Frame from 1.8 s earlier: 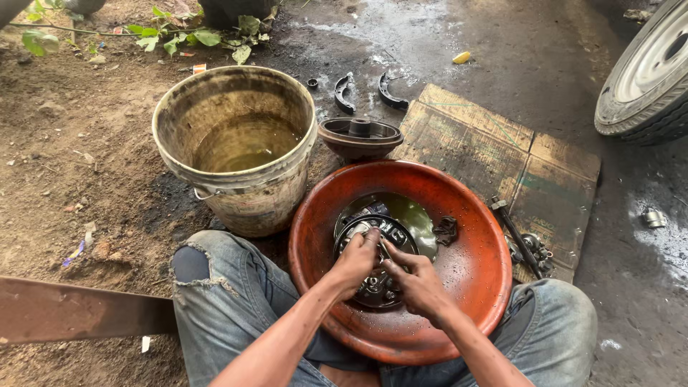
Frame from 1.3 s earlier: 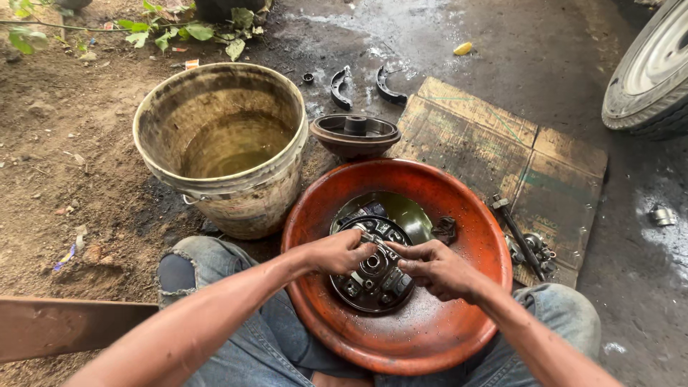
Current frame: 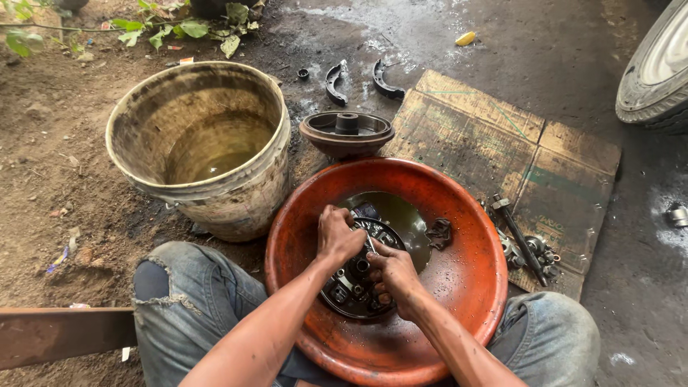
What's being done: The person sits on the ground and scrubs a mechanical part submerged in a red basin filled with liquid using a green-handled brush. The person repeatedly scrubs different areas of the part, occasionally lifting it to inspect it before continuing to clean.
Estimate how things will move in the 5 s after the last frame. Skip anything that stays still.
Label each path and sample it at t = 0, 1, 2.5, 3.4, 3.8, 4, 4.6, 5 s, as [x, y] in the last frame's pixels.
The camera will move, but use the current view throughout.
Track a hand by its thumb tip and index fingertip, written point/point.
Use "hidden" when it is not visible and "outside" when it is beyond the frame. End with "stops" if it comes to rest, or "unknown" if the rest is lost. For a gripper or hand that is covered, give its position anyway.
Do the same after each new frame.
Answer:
round black brake backing plate: [362, 269] [363, 270] [363, 269] [372, 261] [374, 260] [374, 261] [374, 268] [374, 270]
green-handled metal-shaft tool: [373, 249] [370, 247] [371, 249] [380, 215] [414, 146] [403, 181] [434, 226] [424, 234]
left hand: [354, 232]/[349, 227] [348, 237]/[346, 230] [355, 238]/[340, 222] [363, 232]/[351, 222] [368, 228]/[351, 219] [370, 228]/[357, 216] [333, 226]/[328, 219] [360, 261]/[333, 224]
right hand: [371, 258]/[370, 237] [371, 266]/[373, 247] [369, 259]/[363, 235] [384, 223]/[366, 215] [405, 149]/[407, 137] [403, 188]/[406, 168] [431, 241]/[436, 232] [422, 247]/[419, 241]

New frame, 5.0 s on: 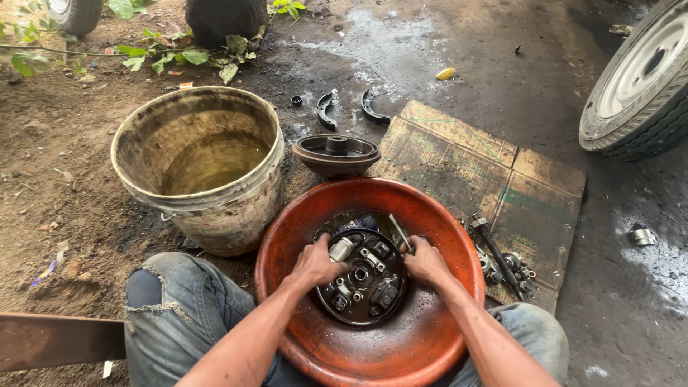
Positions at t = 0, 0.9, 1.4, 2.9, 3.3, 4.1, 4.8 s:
round black brake backing plate: [360, 276] [336, 290] [366, 275] [354, 272] stops
green-handled metal-shaft tool: [407, 243] [391, 249] [410, 242] [364, 284] [358, 286] [338, 288] [321, 276]
small metal piston: hidden hidden hidden [322, 257] [322, 263] [325, 272] hidden
left hand: [347, 267]/[323, 232] [326, 263]/[327, 236] [352, 264]/[342, 226] [323, 252]/[329, 256] [325, 256]/[330, 262] [325, 259]/[333, 268] [301, 241]/[307, 255]
right hand: [405, 255]/[403, 250] [396, 263]/[390, 248] [388, 254]/[395, 255] [365, 295]/[366, 280] [358, 298]/[357, 282] [345, 295]/[344, 288] [323, 283]/[322, 271]

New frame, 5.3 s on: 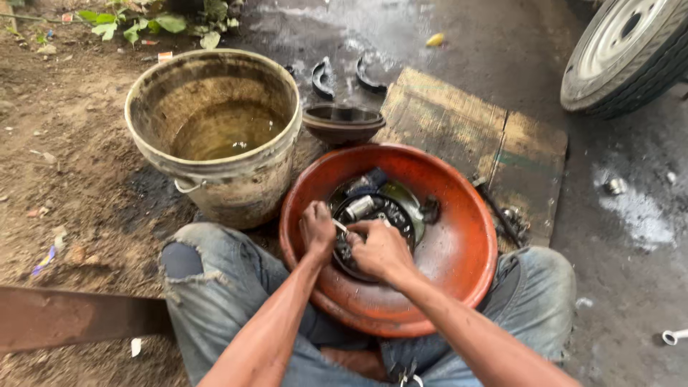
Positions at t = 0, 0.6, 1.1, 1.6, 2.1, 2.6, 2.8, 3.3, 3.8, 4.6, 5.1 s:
green-handled metal-shaft tool: [348, 231] [346, 235] [347, 238] [347, 229] [384, 235] [424, 253] [426, 248] [414, 211] [404, 216] [391, 218] [385, 211]
small metal piston: hidden hidden [326, 205] [330, 207] [361, 212] [386, 230] [389, 230] hidden hidden hidden hidden
left hand: [319, 203]/[326, 213] [317, 202]/[322, 210] [313, 202]/[327, 204] [320, 205]/[333, 207] [355, 204]/[371, 216] [398, 236]/[386, 242] [400, 239]/[382, 240] [395, 197]/[383, 192] [392, 200]/[381, 191] [371, 204]/[369, 196] [369, 211]/[338, 197]
right hand: [349, 239]/[347, 229] [349, 237]/[346, 227] [346, 240]/[343, 227] [347, 235]/[345, 223] [386, 240]/[376, 229] [433, 260]/[418, 248] [436, 255]/[420, 246] [421, 220]/[407, 217] [409, 222]/[398, 219] [394, 220]/[388, 220] [390, 213]/[383, 213]

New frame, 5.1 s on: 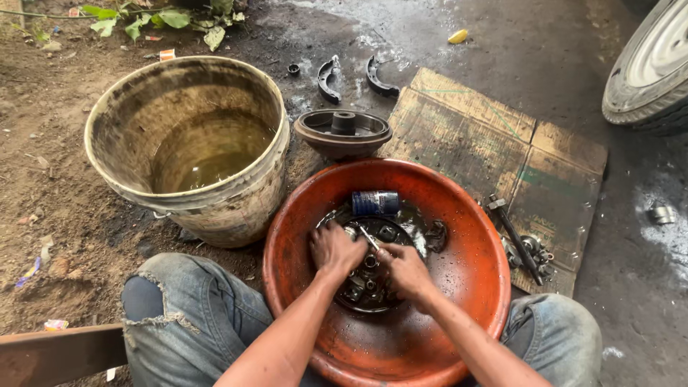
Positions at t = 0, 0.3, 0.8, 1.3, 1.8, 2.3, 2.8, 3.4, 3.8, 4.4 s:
green-handled metal-shaft tool: [377, 247] [380, 242] [394, 216] [392, 209] [375, 217] [374, 202] [436, 145] [416, 314] stops
dark crumpled scouring scrap: [435, 235] [435, 235] [435, 235] [435, 235] [435, 235] [435, 235] [435, 235] [435, 235] [438, 227] [365, 257]
left hand: [362, 242]/[330, 223] [358, 237]/[340, 232] [361, 235]/[345, 242] [361, 231]/[343, 235] [360, 231]/[343, 239] [366, 222]/[342, 209] [368, 235]/[353, 222] [375, 220]/[378, 217] [340, 239]/[354, 240] [354, 242]/[368, 237]
right hand: [381, 252]/[376, 247] [384, 246]/[377, 245] [398, 223]/[390, 230] [398, 212]/[393, 217] [383, 221]/[377, 222] [383, 218]/[378, 218] [432, 159]/[430, 148] [433, 265]/[426, 252] [445, 250]/[437, 224] [353, 268]/[353, 247]

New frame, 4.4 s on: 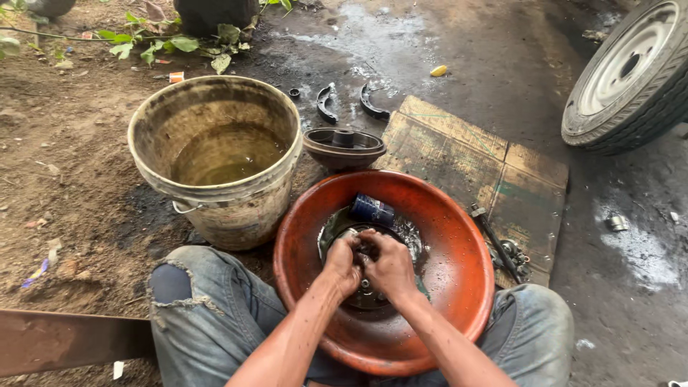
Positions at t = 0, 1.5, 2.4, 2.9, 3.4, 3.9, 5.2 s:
round black brake backing plate: [368, 267] [368, 267] [324, 261] [329, 265] [327, 266] [335, 267] [347, 266]
dark crumpled scouring scrap: [368, 249] [420, 248] hidden hidden [418, 302] [403, 291] [385, 266]
small metal piston: [356, 245] hidden hidden hidden hidden hidden [372, 252]
left hand: [356, 237]/[369, 232] [337, 225]/[329, 231] [320, 234]/[309, 227] [331, 247]/[311, 237] [327, 251]/[307, 234] [333, 242]/[316, 231] [376, 258]/[382, 260]
right hand: [361, 255]/[360, 236] [423, 259]/[412, 244] [379, 256]/[351, 237] [402, 252]/[391, 236] [397, 274]/[383, 239] [400, 297]/[409, 277] [388, 264]/[386, 251]

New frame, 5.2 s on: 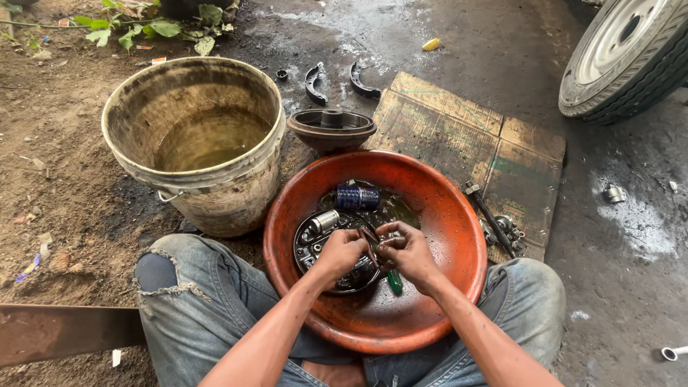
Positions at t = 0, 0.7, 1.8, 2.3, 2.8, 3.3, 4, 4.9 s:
dark crumpled scouring scrap: [376, 249] [371, 242] [378, 239] [375, 245] [393, 235] [373, 237] [370, 234] [361, 237]
left hand: [367, 242]/[373, 244] [361, 252]/[362, 240] [367, 245]/[364, 247] [370, 257]/[362, 247] [354, 238]/[361, 229] [355, 230]/[362, 225] stops
right hand: [378, 248]/[377, 235] [382, 246]/[369, 240] [378, 249]/[385, 248] [376, 252]/[369, 238] [389, 237]/[385, 227] [372, 240]/[368, 232] [381, 241]/[367, 229] [376, 246]/[363, 239]

